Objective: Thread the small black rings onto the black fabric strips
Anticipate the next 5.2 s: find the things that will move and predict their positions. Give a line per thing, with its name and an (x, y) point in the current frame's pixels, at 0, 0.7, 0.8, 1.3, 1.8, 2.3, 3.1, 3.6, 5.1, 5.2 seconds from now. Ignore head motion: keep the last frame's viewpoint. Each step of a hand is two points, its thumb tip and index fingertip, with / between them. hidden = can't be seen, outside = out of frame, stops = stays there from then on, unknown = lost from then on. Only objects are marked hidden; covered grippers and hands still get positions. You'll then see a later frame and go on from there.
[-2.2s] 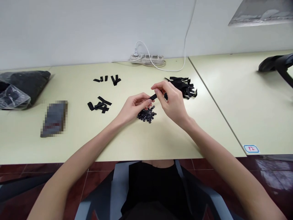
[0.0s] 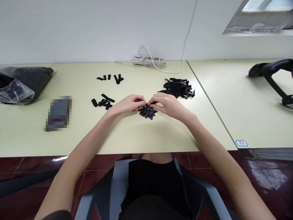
black fabric strip: (143, 101) (147, 99) (147, 97) (148, 92) (175, 76) hidden hidden hidden hidden hidden
black fabric strip: (108, 98) (108, 98) (108, 98) (108, 98) hidden hidden (142, 99) (150, 94) (150, 102) (149, 102)
left hand: (149, 104)/(145, 109) (151, 95)/(149, 102) (150, 90)/(149, 100) (149, 88)/(145, 96) (118, 91)/(118, 88) (109, 94)/(112, 93) (148, 92)/(142, 86) (148, 88)/(141, 85) (155, 101)/(150, 105) (155, 101)/(150, 106)
right hand: (150, 105)/(150, 107) (150, 100)/(152, 102) (151, 100)/(153, 102) (152, 93)/(154, 95) (174, 74)/(177, 81) (176, 73)/(177, 74) (143, 104)/(145, 102) (151, 94)/(150, 93) (152, 103)/(158, 106) (153, 103)/(158, 108)

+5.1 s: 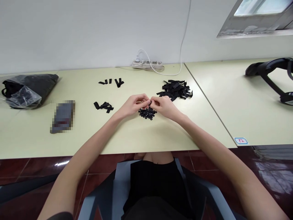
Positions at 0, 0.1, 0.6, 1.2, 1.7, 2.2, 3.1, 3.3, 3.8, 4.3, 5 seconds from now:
black fabric strip: hidden hidden hidden hidden hidden hidden hidden (113, 97) (144, 100) (141, 97) (129, 80)
black fabric strip: hidden hidden hidden hidden hidden hidden hidden (118, 100) (141, 102) (145, 99) (128, 107)
left hand: (154, 102)/(150, 106) (154, 102)/(150, 107) (153, 103)/(149, 107) (150, 97)/(145, 103) (147, 101)/(142, 106) (150, 101)/(149, 103) (115, 104)/(112, 102) (118, 95)/(117, 94) (145, 96)/(142, 95) (145, 92)/(141, 91) (128, 80)/(124, 79)
right hand: (152, 104)/(157, 107) (152, 104)/(157, 108) (153, 105)/(158, 109) (150, 101)/(149, 99) (150, 104)/(148, 106) (147, 103)/(150, 103) (183, 72)/(181, 76) (169, 78)/(169, 81) (145, 103)/(147, 101) (146, 102)/(147, 104) (137, 118)/(126, 118)

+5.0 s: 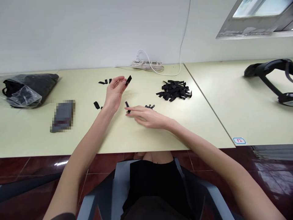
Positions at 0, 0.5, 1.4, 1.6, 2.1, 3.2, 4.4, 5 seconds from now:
black fabric strip: (128, 80) (147, 94) (144, 100) (144, 102) (149, 95) (148, 99) (149, 103) (147, 99)
black fabric strip: (128, 107) (122, 124) stops
left hand: (127, 79)/(124, 79) (144, 94)/(141, 89) (148, 96)/(147, 96) (148, 97)/(148, 97) (152, 99)/(145, 97) (151, 99)/(148, 103) (152, 102)/(149, 107) (147, 98)/(144, 103)
right hand: (136, 117)/(125, 118) (146, 95)/(149, 92) (146, 95)/(145, 95) (146, 98)/(145, 97) (150, 93)/(153, 91) (149, 99)/(149, 102) (152, 103)/(152, 105) (150, 104)/(149, 102)

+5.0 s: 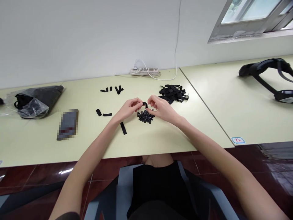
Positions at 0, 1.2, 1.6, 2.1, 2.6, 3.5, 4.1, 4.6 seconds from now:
black fabric strip: (145, 105) (145, 113) (145, 112) (144, 106) (171, 83) hidden hidden hidden
black fabric strip: (123, 128) (123, 128) (123, 128) (123, 128) (123, 128) (146, 100) (147, 103) (147, 107)
left hand: (145, 103)/(143, 108) (146, 112)/(142, 117) (146, 110)/(142, 115) (145, 103)/(144, 109) (128, 116)/(128, 113) (147, 98)/(144, 100) (151, 104)/(147, 107) (151, 106)/(147, 109)
right hand: (148, 109)/(148, 107) (150, 114)/(148, 118) (149, 112)/(147, 115) (146, 108)/(147, 108) (172, 84)/(172, 84) (147, 102)/(147, 98) (148, 102)/(152, 106) (150, 107)/(152, 110)

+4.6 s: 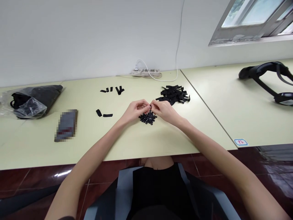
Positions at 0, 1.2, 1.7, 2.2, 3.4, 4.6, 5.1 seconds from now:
black fabric strip: (150, 107) (146, 101) (147, 107) (156, 94) (164, 99) hidden hidden
black fabric strip: (108, 115) (108, 115) (108, 115) (108, 115) (117, 114) (151, 101) (151, 102)
left hand: (153, 107)/(149, 110) (146, 100)/(142, 105) (149, 107)/(145, 111) (143, 103)/(142, 104) (116, 114)/(116, 114) (150, 103)/(147, 105) (151, 106)/(150, 105)
right hand: (152, 108)/(154, 111) (148, 111)/(149, 113) (150, 105)/(148, 108) (158, 95)/(159, 96) (159, 97)/(155, 100) (153, 97)/(153, 100) (152, 98)/(152, 101)

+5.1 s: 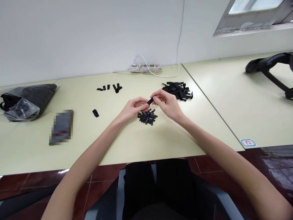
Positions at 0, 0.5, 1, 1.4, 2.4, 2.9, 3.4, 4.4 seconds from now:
black fabric strip: (151, 101) (148, 106) (149, 106) (149, 107) (147, 104) (144, 112) (146, 108) (149, 100)
left hand: (151, 105)/(149, 104) (150, 104)/(149, 109) (152, 105)/(150, 110) (152, 107)/(150, 111) (146, 103)/(143, 109) (145, 111)/(143, 115) (147, 106)/(145, 110) (144, 98)/(144, 105)
right hand: (151, 97)/(151, 99) (148, 106)/(150, 107) (152, 105)/(152, 109) (153, 108)/(153, 110) (149, 105)/(149, 104) (148, 111)/(146, 114) (150, 106)/(147, 107) (153, 100)/(154, 99)

